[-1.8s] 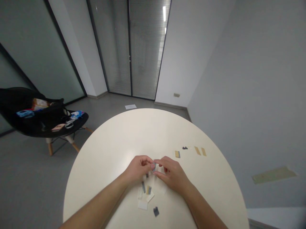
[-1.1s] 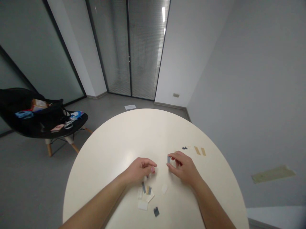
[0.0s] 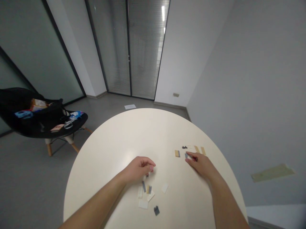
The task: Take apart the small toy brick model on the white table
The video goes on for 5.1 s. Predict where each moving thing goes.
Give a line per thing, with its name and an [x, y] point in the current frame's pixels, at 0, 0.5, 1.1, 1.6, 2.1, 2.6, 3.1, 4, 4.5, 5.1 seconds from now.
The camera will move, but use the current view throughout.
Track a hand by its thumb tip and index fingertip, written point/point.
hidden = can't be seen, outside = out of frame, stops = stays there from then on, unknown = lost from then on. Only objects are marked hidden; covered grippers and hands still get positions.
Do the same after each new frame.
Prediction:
wide white toy brick plate: [143, 204] [143, 204] [143, 204] [143, 204] [143, 204] [143, 204] [143, 204] [143, 204] [147, 205] [151, 190]
long gray toy brick strip: [144, 186] [144, 186] [144, 186] [144, 186] [144, 186] [144, 186] [144, 188] [148, 180] [149, 180] hidden
left hand: [155, 168]/[155, 168] [151, 163]/[151, 164] [150, 172]/[149, 175] [148, 173]/[149, 175] [147, 173]/[149, 176] [145, 179]/[147, 181] [137, 199]/[139, 186] [146, 185]/[145, 180] [140, 216]/[144, 202] [152, 196]/[153, 195]
right hand: [187, 158]/[186, 153] [185, 157]/[184, 151] [186, 155]/[185, 152] [186, 155]/[184, 152] [186, 155]/[184, 152] [186, 155]/[184, 152] [200, 148]/[197, 147] [196, 149]/[193, 148] [180, 154]/[178, 154] [179, 154]/[177, 153]

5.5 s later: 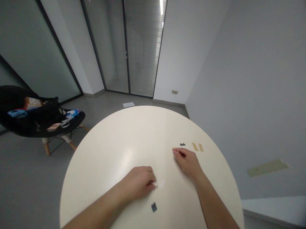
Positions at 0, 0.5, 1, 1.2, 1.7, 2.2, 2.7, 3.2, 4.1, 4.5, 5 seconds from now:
narrow white toy brick plate: [155, 184] [155, 166] [161, 163] [162, 165] [161, 164] [181, 148] [188, 151] [186, 151] stops
wide white toy brick plate: [149, 178] [152, 168] [153, 170] [152, 175] [152, 175] [152, 175] [154, 173] [153, 173] [153, 172] [153, 169] [153, 167]
gray toy brick strip: [148, 187] [148, 187] [148, 187] [148, 187] [156, 177] stops
left hand: [153, 186]/[153, 188] [155, 167]/[154, 171] [153, 172]/[155, 171] [151, 176]/[155, 179] [150, 176]/[155, 180] [149, 177]/[154, 180] [149, 172]/[156, 174] [149, 173]/[156, 174] [151, 172]/[156, 175] [152, 166]/[152, 166] [153, 164]/[146, 163]
right hand: [174, 152]/[172, 152] [154, 170]/[156, 169] [160, 163]/[163, 161] [162, 161]/[160, 157] [160, 163]/[163, 162] [181, 149]/[181, 147] [189, 151]/[189, 152] [188, 150]/[188, 152] [185, 151]/[185, 152] [183, 148]/[182, 148] [152, 172]/[151, 163]

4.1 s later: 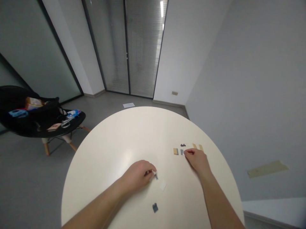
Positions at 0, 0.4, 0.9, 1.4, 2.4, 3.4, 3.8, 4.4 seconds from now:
wide white toy brick plate: [154, 172] [154, 169] [154, 167] [155, 168] [192, 152] stops
white toy brick plate: [164, 185] [164, 185] [164, 185] [164, 185] [164, 185] [164, 187] [164, 187] [156, 164]
left hand: [152, 173]/[157, 175] [154, 167]/[153, 167] [154, 165]/[147, 164] [155, 165]/[148, 165] [158, 181]/[161, 182] [163, 189]/[166, 191] [159, 187]/[167, 190] [158, 164]/[152, 166]
right hand: [186, 152]/[185, 153] [183, 148]/[183, 149] [153, 173]/[152, 164] [154, 173]/[152, 164] [192, 154]/[193, 151] [191, 154]/[191, 150] [194, 148]/[193, 143] [165, 160]/[163, 158]

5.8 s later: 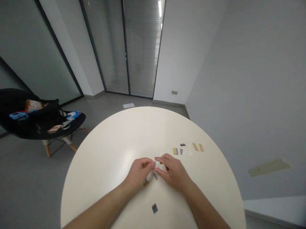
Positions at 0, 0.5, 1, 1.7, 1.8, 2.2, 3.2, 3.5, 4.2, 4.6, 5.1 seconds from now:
white toy brick plate: [156, 164] [191, 149] [195, 154] stops
cream toy brick plate: hidden hidden hidden [141, 174] [141, 174] [141, 173] [153, 167] [154, 163] [155, 163] [154, 164] [176, 150]
left hand: [156, 162]/[156, 169] [155, 161]/[155, 166] [151, 158]/[151, 162] [143, 160]/[146, 160] [139, 162]/[143, 161] [138, 175]/[143, 171] [154, 169]/[152, 169] [155, 166]/[153, 164] [155, 165]/[151, 167] [152, 163]/[150, 164] [152, 162]/[150, 163]
right hand: [156, 168]/[154, 159] [190, 151]/[191, 147] [197, 157]/[196, 152] [195, 154]/[194, 152] [195, 154]/[194, 152] [195, 150]/[194, 148] [156, 166]/[156, 168] [157, 164]/[155, 162] [156, 168]/[153, 160] [156, 170]/[151, 160] [177, 153]/[174, 145]

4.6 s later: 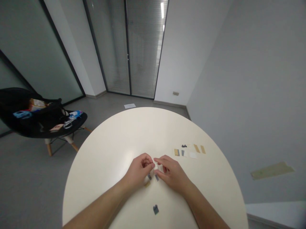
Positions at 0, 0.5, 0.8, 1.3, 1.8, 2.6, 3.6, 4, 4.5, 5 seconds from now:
cream toy brick plate: [155, 165] [178, 151] [196, 148] [200, 157] [199, 157] stops
long gray toy brick strip: [150, 177] [150, 177] [150, 177] [150, 177] [150, 177] [150, 177] [151, 184] stops
short gray toy brick strip: [147, 174] [147, 174] [147, 174] [147, 174] [147, 174] [147, 174] [153, 181] stops
left hand: [154, 164]/[152, 165] [154, 163]/[151, 164] [153, 163]/[151, 164] [151, 163]/[151, 165] [149, 163]/[150, 165] [145, 171]/[152, 173] [148, 176]/[153, 176] [151, 171]/[151, 172] [153, 166]/[152, 170] [154, 164]/[151, 172]
right hand: [157, 172]/[153, 161] [179, 155]/[176, 147] [197, 151]/[197, 146] [202, 159]/[201, 157] [201, 157]/[200, 157] [199, 155]/[199, 157] [169, 159]/[166, 158] [161, 168]/[157, 164] [158, 170]/[154, 168] [155, 172]/[152, 168]

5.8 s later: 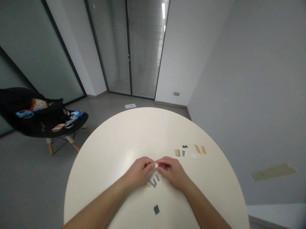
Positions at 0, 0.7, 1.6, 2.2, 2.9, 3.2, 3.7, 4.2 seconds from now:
tiny white toy brick: [156, 165] [173, 151] [173, 151] hidden hidden [174, 151] stops
gray toy brick strip: [157, 178] [157, 178] [157, 178] [158, 178] [156, 174] [154, 164] [156, 165] [157, 165]
left hand: [155, 164]/[156, 168] [155, 165]/[156, 169] [152, 174]/[156, 176] [156, 178]/[159, 180] [153, 175]/[156, 177] [155, 165]/[153, 165] [157, 163]/[154, 164] [159, 164]/[154, 163]
right hand: [158, 167]/[155, 165] [175, 154]/[172, 151] [175, 153]/[173, 151] [171, 155]/[168, 150] [166, 159]/[162, 156] [160, 166]/[157, 163] [158, 166]/[156, 165] [158, 168]/[155, 164]

